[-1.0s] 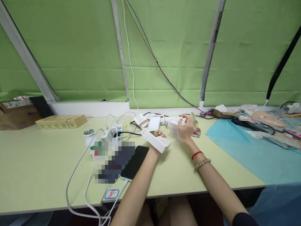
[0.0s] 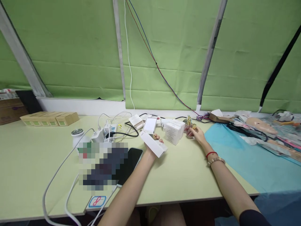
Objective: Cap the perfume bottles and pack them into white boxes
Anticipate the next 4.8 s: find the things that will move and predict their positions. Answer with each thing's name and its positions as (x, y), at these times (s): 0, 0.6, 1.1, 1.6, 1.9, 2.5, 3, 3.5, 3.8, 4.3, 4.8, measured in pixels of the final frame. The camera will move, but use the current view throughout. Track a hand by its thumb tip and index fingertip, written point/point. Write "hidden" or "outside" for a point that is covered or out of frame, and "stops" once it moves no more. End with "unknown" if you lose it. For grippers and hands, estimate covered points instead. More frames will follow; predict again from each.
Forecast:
white perfume box: (154, 144) (156, 146) (157, 146) (158, 146) (160, 148) (161, 149) stops
pink glass perfume bottle: (190, 132) (191, 131) (196, 130) (197, 132) (191, 129) (190, 129) (193, 130) (195, 129) (195, 129) (200, 130) (200, 130)
left hand: (151, 134)/(154, 136) (156, 136)/(158, 138) (154, 134)/(158, 138) (156, 136)/(159, 138) (159, 137)/(161, 140) (161, 138)/(162, 140) stops
right hand: (189, 127)/(190, 129) (187, 128)/(189, 128) (192, 127)/(196, 129) (197, 125)/(198, 130) (188, 124)/(195, 119) (187, 123)/(186, 119) (195, 122)/(193, 120) (194, 121)/(196, 119) (193, 120)/(195, 115) (188, 123)/(188, 117) (189, 123)/(188, 116)

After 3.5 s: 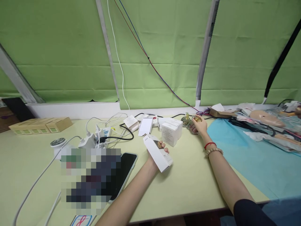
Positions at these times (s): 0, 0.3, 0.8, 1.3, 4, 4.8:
right hand: (193, 119)/(195, 116) (191, 118)/(194, 113) (187, 121)/(186, 115) (188, 122)/(187, 114) unknown

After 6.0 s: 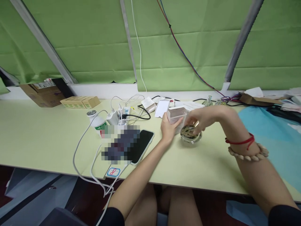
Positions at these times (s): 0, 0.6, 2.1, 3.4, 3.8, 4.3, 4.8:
white perfume box: (177, 119) (179, 121) (176, 124) (177, 124) (181, 125) (182, 126) (183, 126)
yellow-green glass perfume bottle: (190, 134) (178, 111) (176, 117) hidden hidden hidden hidden
left hand: (182, 118)/(173, 113) (183, 118)/(175, 113) (163, 110)/(171, 115) (172, 112)/(171, 115) (172, 115)/(175, 118) (176, 114)/(176, 117) (174, 112)/(176, 114)
right hand: (196, 135)/(185, 129) (183, 111)/(176, 107) (182, 117)/(182, 117) (177, 111)/(177, 114) (180, 115)/(181, 116) (179, 117)/(181, 118) (177, 118)/(181, 118)

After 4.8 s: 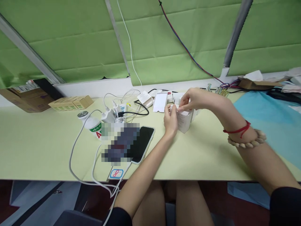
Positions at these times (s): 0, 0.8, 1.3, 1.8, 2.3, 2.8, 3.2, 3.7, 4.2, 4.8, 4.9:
white perfume box: (184, 119) (182, 120) (177, 120) (175, 118) (176, 119) (176, 113) (183, 111) (185, 112) (187, 114) (187, 112) (187, 111)
bunch of closed white boxes: (195, 113) (195, 113) (195, 113) (195, 113) (195, 113) (195, 113) (189, 99) (188, 102) (188, 103) (191, 100) (192, 98)
left hand: (174, 105)/(175, 107) (172, 111)/(172, 106) (167, 105)/(169, 108) (166, 107)/(166, 106) (169, 109)/(170, 109) (173, 111)/(165, 105) (180, 115)/(173, 109) (183, 115)/(177, 112) (182, 120)/(180, 114) (192, 122)/(179, 108) (193, 120)/(181, 107)
right hand: (177, 111)/(181, 111) (176, 111)/(179, 113) (171, 111)/(172, 112) (176, 110)/(171, 105) (175, 113)/(174, 110) (175, 115)/(175, 108) (181, 111)/(194, 92) (185, 115)/(192, 98) (184, 111)/(186, 104) (188, 110)/(199, 92) (188, 110)/(196, 94)

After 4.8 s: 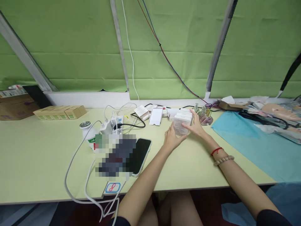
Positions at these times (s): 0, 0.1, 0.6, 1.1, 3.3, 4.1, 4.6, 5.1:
white perfume box: (181, 126) (182, 125) (189, 126) (189, 126) (189, 126) (191, 127) stops
left hand: (186, 135)/(175, 122) (187, 133)/(176, 121) (190, 134)/(184, 120) (191, 133)/(184, 119) (181, 117)/(181, 113) (188, 124)/(181, 115) (194, 134)/(180, 117) (194, 133)/(184, 113)
right hand: (182, 124)/(190, 110) (182, 124)/(188, 111) (192, 116)/(190, 112) (191, 115)/(187, 113) (195, 112)/(191, 109) (197, 111)/(192, 111) (191, 114)/(190, 111) (190, 116)/(192, 111)

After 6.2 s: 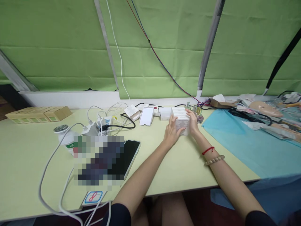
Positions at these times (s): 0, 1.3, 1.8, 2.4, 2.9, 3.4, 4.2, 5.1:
white perfume box: (182, 126) (185, 124) (188, 123) (188, 126) stops
bunch of closed white boxes: (180, 112) (184, 111) (187, 111) stops
white perfume box: (165, 113) (165, 113) (165, 113) (171, 111) (173, 112) (151, 114) (151, 123) (148, 125)
left hand: (184, 128)/(178, 116) (190, 130)/(176, 113) (190, 132)/(181, 115) (170, 114)/(167, 108) (168, 118)/(167, 115) (148, 121)/(148, 119) (158, 122)/(152, 117) (154, 121)/(148, 119)
right hand: (188, 113)/(185, 110) (193, 111)/(189, 110) (197, 113)/(194, 110) (195, 111)/(193, 109) (186, 113)/(183, 113) (164, 129)/(162, 124) (168, 117)/(164, 115) (158, 123)/(154, 120)

